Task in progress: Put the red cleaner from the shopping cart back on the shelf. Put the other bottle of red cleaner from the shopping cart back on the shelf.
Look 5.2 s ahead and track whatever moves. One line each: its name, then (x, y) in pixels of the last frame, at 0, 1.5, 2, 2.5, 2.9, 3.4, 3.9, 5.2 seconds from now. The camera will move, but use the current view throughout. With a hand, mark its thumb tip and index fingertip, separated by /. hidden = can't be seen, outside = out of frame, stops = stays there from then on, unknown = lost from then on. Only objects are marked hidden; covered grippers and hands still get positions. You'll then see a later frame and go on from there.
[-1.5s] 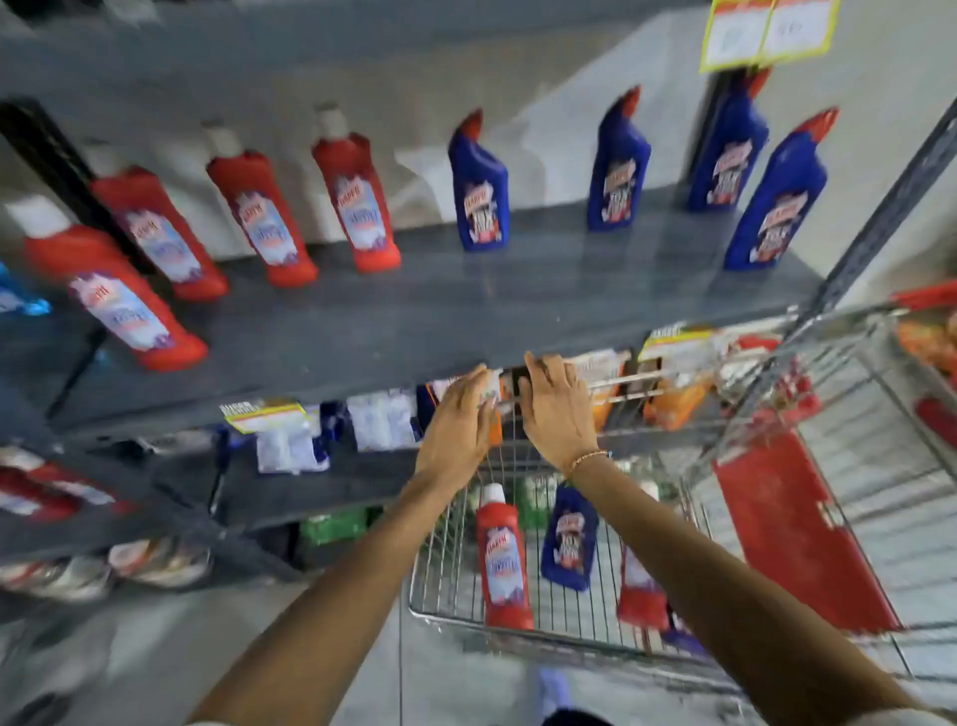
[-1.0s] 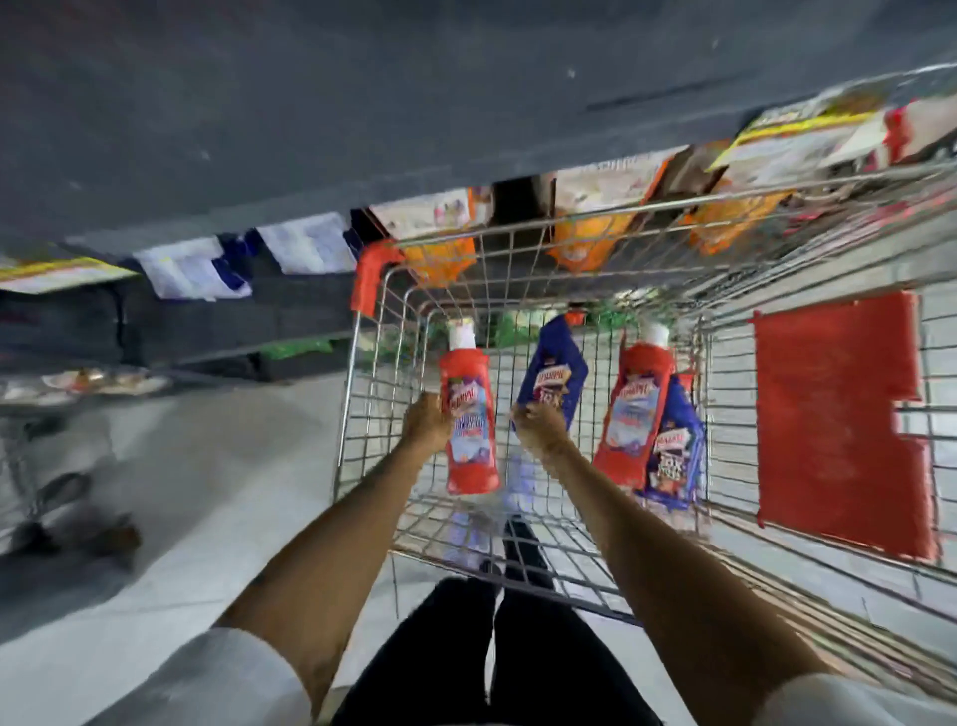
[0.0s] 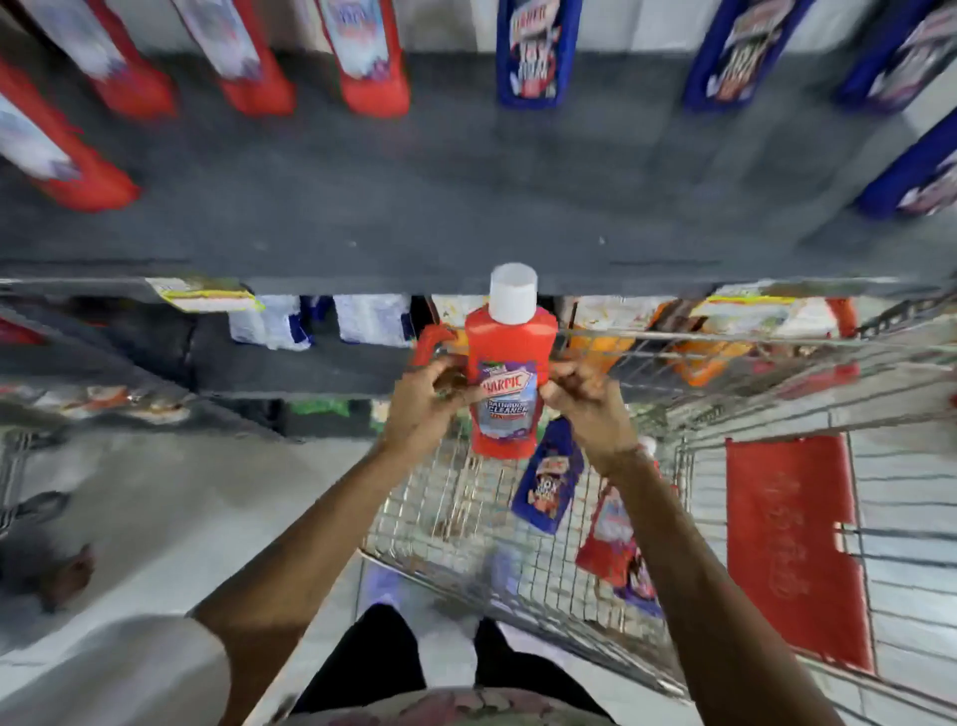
red Harpic cleaner bottle: (508, 374) (90, 75) stops
red Harpic cleaner bottle: (612, 527) (612, 527) (612, 527) (617, 504) (624, 500) (632, 474) (552, 230) (254, 64)
left hand: (491, 382)/(473, 361) (108, 145)/(123, 141) (539, 411)/(540, 416) (638, 461)/(615, 474) (668, 465)/(632, 445) (680, 447)/(649, 413) (612, 169)/(564, 104) (277, 122)/(267, 113)
right hand: (530, 377)/(530, 371) (218, 148)/(215, 138) (616, 428)/(612, 443) (584, 526)/(604, 556) (588, 539)/(627, 551) (604, 532)/(624, 509) (544, 352)/(553, 298) (410, 246)/(414, 245)

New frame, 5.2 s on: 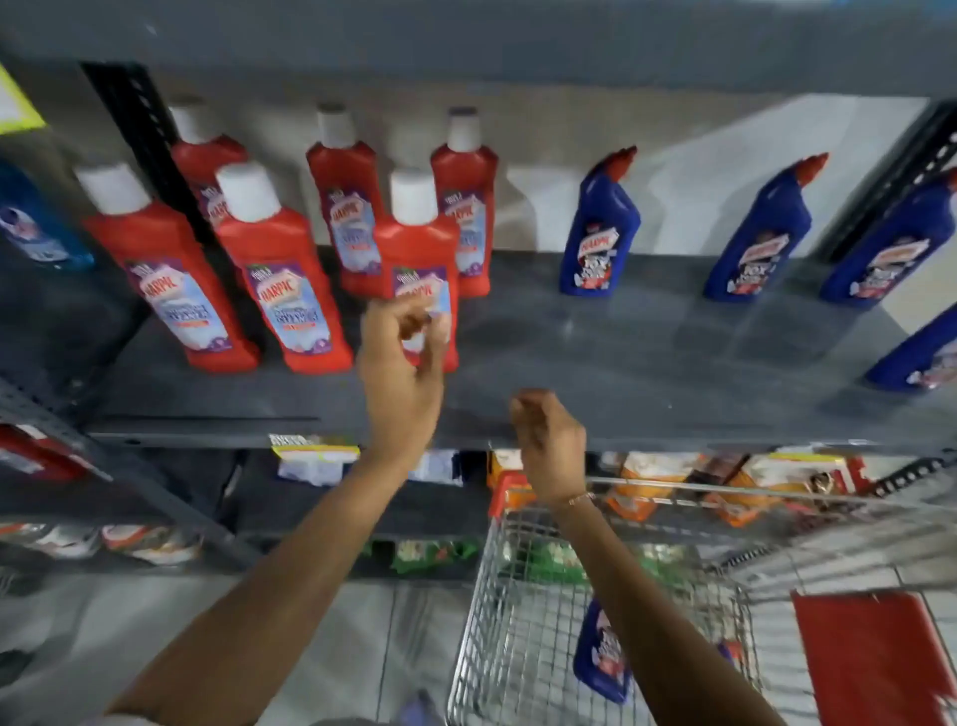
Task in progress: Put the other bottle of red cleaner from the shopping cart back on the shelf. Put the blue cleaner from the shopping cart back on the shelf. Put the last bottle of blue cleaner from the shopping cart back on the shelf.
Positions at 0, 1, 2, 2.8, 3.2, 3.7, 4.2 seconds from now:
blue Harpic cleaner bottle: (603, 650) (618, 648) (620, 319) (572, 317) stops
blue Harpic cleaner bottle: (727, 654) (727, 654) (727, 654) (727, 654) (727, 654) outside (728, 663)
left hand: (465, 339)/(454, 331) (629, 643)/(609, 639) (591, 363)/(582, 322) (601, 386)/(600, 381) (730, 641)/(713, 640) outside (738, 667)/(712, 653)
right hand: (526, 419)/(525, 416) (649, 669)/(653, 669) (655, 359)/(655, 328) (669, 402)/(665, 397) (794, 664)/(784, 683) outside (762, 692)/(752, 679)

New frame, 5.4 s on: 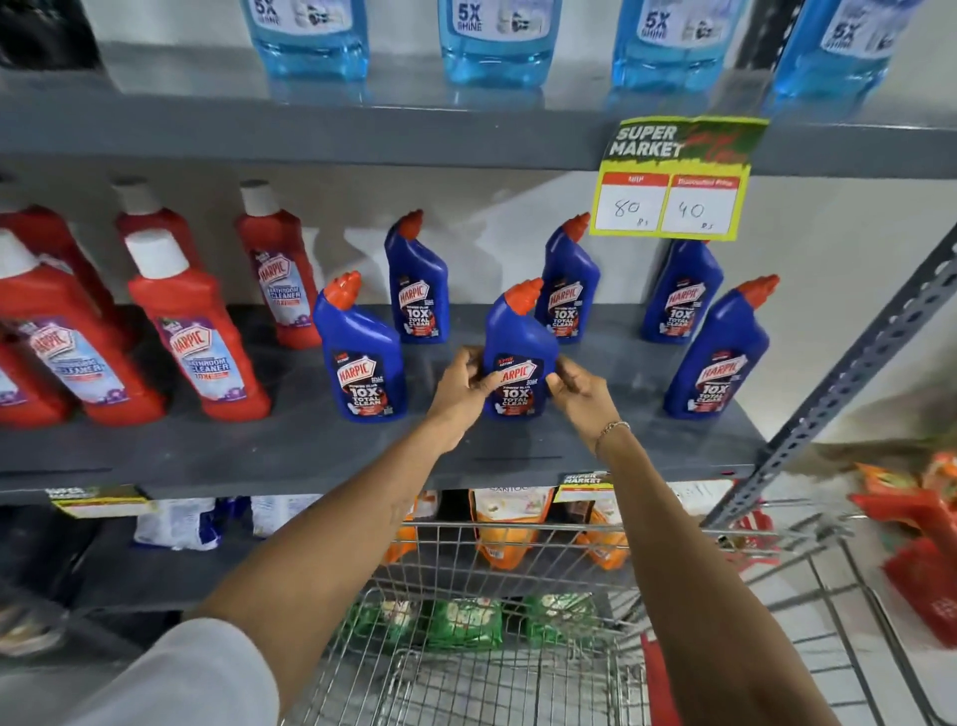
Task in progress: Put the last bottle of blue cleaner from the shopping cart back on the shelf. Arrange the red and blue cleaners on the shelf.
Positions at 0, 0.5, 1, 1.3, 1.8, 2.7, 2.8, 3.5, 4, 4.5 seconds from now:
red Harpic cleaner bottle: (70, 344) (70, 344) (70, 344) (70, 344) (70, 344) (62, 338) (70, 338) (124, 336) (127, 334) (108, 335)
red Harpic cleaner bottle: (196, 338) (196, 338) (196, 338) (196, 338) (196, 338) (196, 338) (196, 338) (246, 336) (249, 335) (239, 335)
blue Harpic cleaner bottle: (360, 356) (362, 355) (382, 353) (396, 351) (402, 350) (409, 349) stops
blue Harpic cleaner bottle: (519, 355) (520, 352) (560, 352) (583, 353) (585, 355) (578, 353) stops
left hand: (499, 379)/(492, 359) (381, 414)/(342, 386) (386, 404)/(364, 389) (398, 401)/(376, 385) (403, 401)/(381, 385) (129, 411)/(75, 406) (128, 413)/(76, 392) (150, 405)/(124, 387) (150, 409)/(130, 388) (281, 464)/(289, 444)
right hand: (547, 385)/(545, 357) (511, 414)/(534, 373) (555, 413)/(571, 374) (573, 414)/(589, 374) (582, 420)/(598, 375) (260, 412)/(279, 383) (226, 419)/(268, 380) (253, 416)/(276, 378) (251, 417)/(281, 376) (353, 422)/(361, 421)

